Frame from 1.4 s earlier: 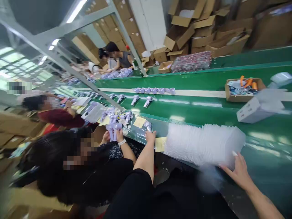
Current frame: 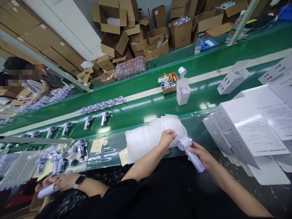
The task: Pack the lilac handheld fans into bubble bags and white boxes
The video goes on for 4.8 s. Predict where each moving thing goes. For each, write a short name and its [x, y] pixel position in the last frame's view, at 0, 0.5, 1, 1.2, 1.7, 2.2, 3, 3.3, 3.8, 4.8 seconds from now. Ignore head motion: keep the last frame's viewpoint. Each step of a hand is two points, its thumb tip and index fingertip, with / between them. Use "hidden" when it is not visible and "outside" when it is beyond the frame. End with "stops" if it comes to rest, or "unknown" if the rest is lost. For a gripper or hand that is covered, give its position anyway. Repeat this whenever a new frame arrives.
lilac handheld fan: [191, 153] [186, 170] [184, 177] [181, 185] [170, 181] [143, 144] [187, 129] [180, 119] [165, 97] hidden
clear bubble bag: [177, 129] [175, 132] [187, 160] [187, 174] [180, 158] [151, 123] [186, 124] [182, 117] [169, 96] hidden
white product box: hidden hidden hidden hidden hidden [204, 145] [189, 126] [180, 117] [165, 98] [175, 95]
lilac handheld fan: hidden hidden hidden hidden hidden hidden [113, 148] [113, 148] [118, 146] [183, 156]
left hand: [178, 136]/[179, 137] [180, 152]/[183, 152] [182, 159]/[183, 158] [182, 159]/[183, 158] [183, 162]/[182, 151] [143, 121]/[145, 120] [191, 137]/[190, 127] [174, 138]/[174, 133] [122, 148]/[123, 147] [177, 149]/[177, 151]
right hand: [188, 147]/[187, 144] [187, 155]/[187, 144] [192, 164]/[197, 168] [200, 173]/[204, 179] [219, 174]/[231, 169] [208, 155]/[208, 148] [184, 135]/[187, 128] [181, 124]/[184, 115] [171, 99]/[169, 94] [186, 144]/[185, 144]

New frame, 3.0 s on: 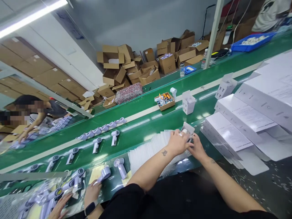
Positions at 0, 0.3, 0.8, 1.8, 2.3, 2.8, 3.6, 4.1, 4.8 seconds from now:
lilac handheld fan: [185, 134] [181, 128] [167, 111] hidden hidden hidden hidden hidden hidden
clear bubble bag: [185, 133] [181, 127] [167, 111] hidden hidden hidden hidden hidden hidden
white product box: [188, 133] [178, 126] [163, 113] [171, 109] stops
lilac handheld fan: [120, 167] [120, 167] [124, 166] [188, 161] [201, 158] [197, 158] [194, 174] [191, 199] [169, 163]
clear bubble bag: hidden hidden hidden [177, 144] [185, 142] [181, 136] [186, 152] [190, 174] [166, 149]
left hand: [192, 145]/[190, 135] [177, 147]/[176, 142] [127, 169]/[128, 168] [183, 159]/[183, 163] [186, 151]/[187, 151] [185, 151]/[187, 153] [188, 161]/[189, 159] [185, 185]/[187, 153] [157, 142]/[158, 141]
right hand: [186, 144]/[188, 137] [181, 133]/[182, 125] [168, 113]/[166, 110] [190, 153]/[189, 153] [200, 158]/[198, 154] [194, 155]/[194, 152] [196, 161]/[200, 164] [201, 173]/[201, 181] [213, 163]/[217, 160]

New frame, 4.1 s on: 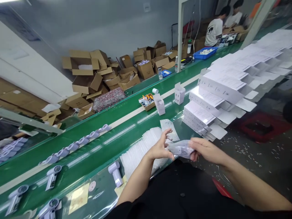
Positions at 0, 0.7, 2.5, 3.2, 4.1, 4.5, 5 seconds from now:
lilac handheld fan: [182, 148] [162, 141] hidden hidden hidden hidden hidden
clear bubble bag: [180, 148] [158, 139] hidden hidden hidden hidden hidden
white product box: hidden [191, 127] hidden [154, 107] stops
lilac handheld fan: [116, 173] [116, 173] [116, 172] [183, 137] [192, 142] [190, 140] [192, 149]
clear bubble bag: [169, 128] [169, 128] [169, 128] [169, 128] [173, 127] [173, 126] [176, 128]
left hand: [178, 158]/[175, 135] [148, 133]/[149, 133] [121, 175]/[117, 179] [181, 147]/[180, 139] [178, 136]/[179, 137] [176, 132]/[177, 133] [183, 142]/[181, 138]
right hand: [187, 142]/[189, 150] [195, 138]/[197, 135] unknown

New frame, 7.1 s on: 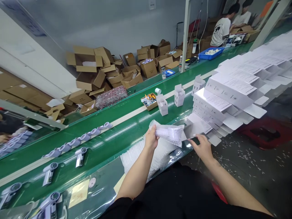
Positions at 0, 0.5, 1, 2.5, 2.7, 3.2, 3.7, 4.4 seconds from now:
lilac handheld fan: [169, 133] [182, 124] [178, 131] hidden hidden hidden hidden hidden
clear bubble bag: [167, 133] [182, 123] [178, 130] hidden hidden hidden hidden hidden
white product box: [193, 128] [186, 131] [179, 132] [154, 111] stops
lilac handheld fan: hidden hidden hidden [110, 167] [146, 147] [195, 147] [184, 146] [185, 151]
clear bubble bag: hidden hidden hidden hidden hidden [164, 136] [167, 133] [171, 128]
left hand: [156, 124]/[157, 128] [187, 128]/[182, 125] [183, 139]/[180, 132] [115, 167]/[119, 169] [147, 154]/[150, 157] [171, 148]/[172, 149] [170, 137]/[171, 138] [174, 146]/[176, 144]
right hand: [190, 140]/[193, 137] [180, 140]/[184, 134] [179, 139]/[180, 131] [162, 156]/[164, 154] [161, 146]/[159, 147] [192, 144]/[192, 142] [179, 142]/[179, 140] [181, 144]/[183, 141]

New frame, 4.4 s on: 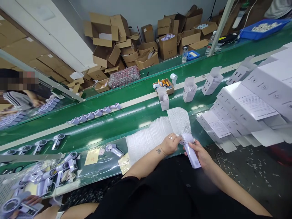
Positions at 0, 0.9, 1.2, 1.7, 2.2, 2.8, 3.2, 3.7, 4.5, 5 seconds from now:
lilac handheld fan: [191, 150] [195, 157] [200, 150] [198, 152] [173, 137] [191, 126] [188, 128] [155, 99] hidden hidden
clear bubble bag: [180, 122] [181, 131] [196, 149] [198, 152] [170, 133] [192, 124] [188, 128] [155, 99] hidden hidden
white product box: hidden hidden hidden hidden [208, 133] [192, 131] [189, 126] [156, 101] stops
lilac handheld fan: [114, 150] [114, 150] [114, 150] [114, 150] [114, 150] [114, 150] [114, 150] [114, 151] [149, 133] [200, 144]
left hand: [180, 142]/[182, 141] [188, 146]/[191, 143] [189, 144]/[191, 143] [192, 147]/[190, 143] [165, 127]/[164, 129] [190, 128]/[187, 124] [193, 140]/[194, 129] [123, 139]/[127, 141] [143, 141]/[147, 144] [174, 142]/[176, 142]
right hand: [188, 143]/[190, 140] [194, 146]/[198, 149] [205, 147]/[208, 151] [210, 142]/[211, 142] [207, 143]/[211, 144] [187, 137]/[191, 131] [188, 137]/[191, 130] [158, 104]/[159, 98] [164, 136]/[163, 136] [200, 140]/[199, 139]

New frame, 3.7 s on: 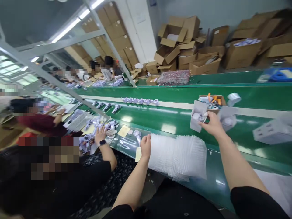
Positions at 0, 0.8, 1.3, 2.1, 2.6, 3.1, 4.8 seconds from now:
lilac handheld fan: [138, 137] [170, 142] [238, 206] [219, 196] [225, 205] [231, 210] [223, 169]
clear bubble bag: hidden hidden [199, 154] [211, 156] [222, 162] [229, 187] [223, 170]
left hand: [151, 136]/[153, 139] [167, 150]/[168, 154] [198, 173]/[199, 174] [209, 172]/[210, 174] [208, 187]/[212, 191] [226, 190]/[221, 185] [211, 155]/[209, 151]
right hand: [200, 123]/[203, 117] [191, 162]/[189, 160] [240, 202]/[239, 200] [222, 189]/[224, 182] [227, 197]/[231, 192] [240, 208]/outside [230, 192]/[237, 187]

